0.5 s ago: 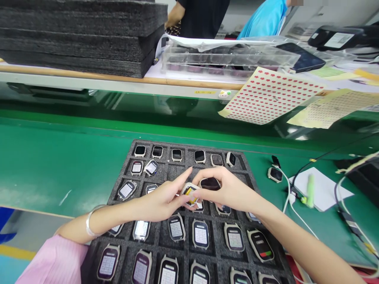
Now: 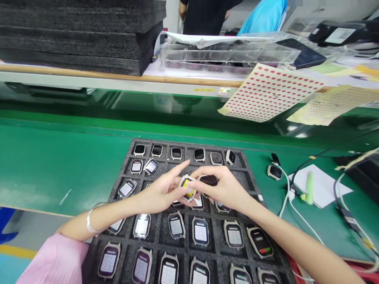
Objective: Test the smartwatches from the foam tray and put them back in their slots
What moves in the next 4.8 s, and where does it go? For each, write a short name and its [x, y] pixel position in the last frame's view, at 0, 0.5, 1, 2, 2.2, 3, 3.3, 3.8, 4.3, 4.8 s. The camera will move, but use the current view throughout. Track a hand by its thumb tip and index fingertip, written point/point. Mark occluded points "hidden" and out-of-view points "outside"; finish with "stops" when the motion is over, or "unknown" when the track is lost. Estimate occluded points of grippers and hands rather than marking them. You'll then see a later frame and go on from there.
silver smartwatch: [188, 188] [187, 187] [178, 166] [175, 166] [176, 168] [174, 169] [174, 168] [176, 171] stops
silver smartwatch: [208, 181] [209, 185] [203, 164] [206, 169] [204, 169] [203, 169] [202, 171] stops
left hand: [192, 189]/[191, 161] [192, 187]/[189, 159] [187, 170]/[184, 161] [187, 165]/[184, 167] [186, 165]/[183, 162] [182, 173]/[182, 158] [182, 173]/[183, 157] [182, 176]/[186, 160] stops
right hand: [189, 183]/[190, 186] [188, 186]/[189, 185] [202, 169]/[194, 152] [210, 165]/[195, 156] [209, 168]/[195, 156] [207, 169]/[196, 157] [206, 171]/[195, 158] [205, 175]/[194, 164] [208, 175]/[197, 165] [205, 173]/[196, 163]

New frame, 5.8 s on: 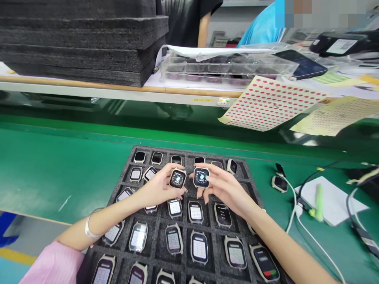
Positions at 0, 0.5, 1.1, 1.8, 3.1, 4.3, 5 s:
silver smartwatch: [178, 178] [179, 179] [180, 179] [180, 182] [178, 177] [174, 188] [174, 188]
silver smartwatch: [201, 177] [204, 180] [203, 180] [245, 189] hidden [250, 198] [250, 198]
silver smartwatch: hidden hidden hidden [215, 188] [218, 190] [253, 159] [206, 174]
silver smartwatch: [139, 157] [139, 157] [139, 157] [139, 157] [139, 157] [138, 164] [158, 163]
left hand: [183, 191]/[185, 169] [178, 188]/[185, 167] [180, 185]/[186, 168] [186, 182]/[187, 174] [187, 189]/[186, 166] [141, 160]/[140, 161] [165, 158]/[164, 155]
right hand: [206, 175]/[196, 164] [205, 178]/[198, 163] [200, 189]/[197, 163] [241, 193]/[239, 179] [212, 186]/[217, 189] [243, 151]/[243, 144] [209, 169]/[198, 149]

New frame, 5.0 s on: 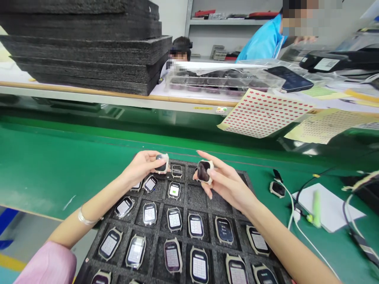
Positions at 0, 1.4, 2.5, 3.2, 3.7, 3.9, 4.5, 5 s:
silver smartwatch: [205, 171] [200, 174] [201, 175] [201, 176] [199, 176] [200, 177] [202, 178] [195, 188]
silver smartwatch: [162, 163] [175, 175] [172, 172] [172, 172] [177, 170] [178, 172] [179, 174] [176, 169]
left hand: [168, 160]/[166, 158] [179, 182]/[184, 169] [177, 178]/[181, 164] [177, 178]/[182, 164] [178, 174]/[182, 162] [177, 175]/[183, 164] [178, 179]/[185, 166] [178, 172]/[180, 159]
right hand: [208, 170]/[198, 152] [203, 178]/[192, 165] [205, 177]/[194, 166] [205, 178]/[194, 165] [202, 178]/[192, 165] [201, 180]/[193, 165] [200, 181]/[195, 169] [196, 198]/[190, 181]

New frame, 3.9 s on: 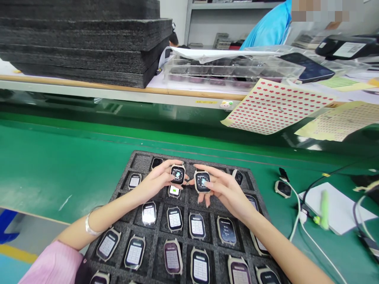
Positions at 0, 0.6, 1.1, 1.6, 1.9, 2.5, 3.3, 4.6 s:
silver smartwatch: [203, 181] [205, 183] [196, 191] stops
silver smartwatch: [178, 174] [178, 177] [175, 171] [172, 172] [173, 172] [140, 158] [138, 161] [138, 161]
silver smartwatch: [237, 177] [237, 177] [237, 177] [236, 178] [235, 178] [238, 180] [211, 175] [205, 186]
silver smartwatch: [157, 163] [157, 163] [157, 163] [157, 163] [157, 163] [157, 163] [162, 163] [174, 180]
left hand: [177, 177]/[184, 164] [178, 180]/[185, 165] [178, 174]/[181, 159] [178, 168]/[181, 160] [180, 169]/[182, 161] [147, 163]/[145, 155] [169, 161]/[167, 162] [180, 185]/[182, 159]
right hand: [203, 182]/[194, 165] [202, 183]/[197, 169] [198, 199]/[191, 182] [225, 168]/[231, 169] [233, 171]/[237, 176] [231, 177]/[238, 177] [205, 170]/[200, 162] [211, 188]/[199, 170]

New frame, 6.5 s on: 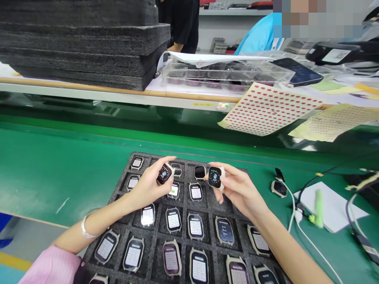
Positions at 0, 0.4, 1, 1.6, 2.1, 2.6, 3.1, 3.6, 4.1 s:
silver smartwatch: [216, 177] [212, 177] [204, 182] [203, 183] [237, 179] stops
silver smartwatch: [165, 174] [167, 171] [176, 179] [176, 181] [173, 176] [171, 176] [171, 176] [171, 179] [170, 180]
silver smartwatch: [217, 176] [217, 176] [217, 176] [217, 176] [217, 176] [217, 178] [217, 164] [192, 175] [193, 183]
left hand: [171, 177]/[175, 157] [175, 178]/[175, 157] [176, 182]/[184, 168] [178, 185]/[184, 170] [178, 184]/[180, 166] [178, 184]/[178, 165] [176, 183]/[179, 166] [178, 185]/[181, 164] [175, 186]/[180, 170]
right hand: [220, 176]/[211, 163] [216, 177]/[205, 162] [205, 181]/[197, 163] [199, 189]/[197, 166] [232, 183]/[229, 170] [219, 176]/[216, 174] [212, 163]/[212, 164] [203, 175]/[194, 163] [205, 181]/[192, 167]

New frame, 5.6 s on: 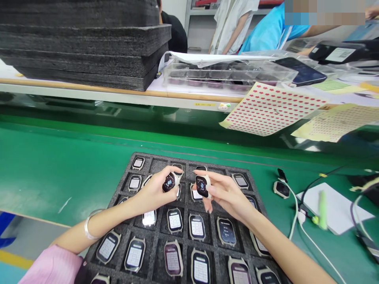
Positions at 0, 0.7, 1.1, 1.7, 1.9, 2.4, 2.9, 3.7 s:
silver smartwatch: [203, 185] [207, 187] [200, 184] [202, 185] [202, 185] [212, 181] [216, 174] hidden
left hand: [176, 187]/[183, 174] [175, 183]/[180, 167] [180, 186]/[183, 169] [180, 185]/[185, 171] [180, 185]/[185, 170] [180, 181]/[182, 168] [184, 178]/[183, 170] [182, 178]/[181, 168]
right hand: [207, 186]/[194, 171] [209, 186]/[197, 170] [203, 183]/[193, 171] [201, 184]/[194, 169] [199, 185]/[194, 169] [209, 187]/[208, 172] [215, 179]/[215, 168] [197, 171]/[196, 168]

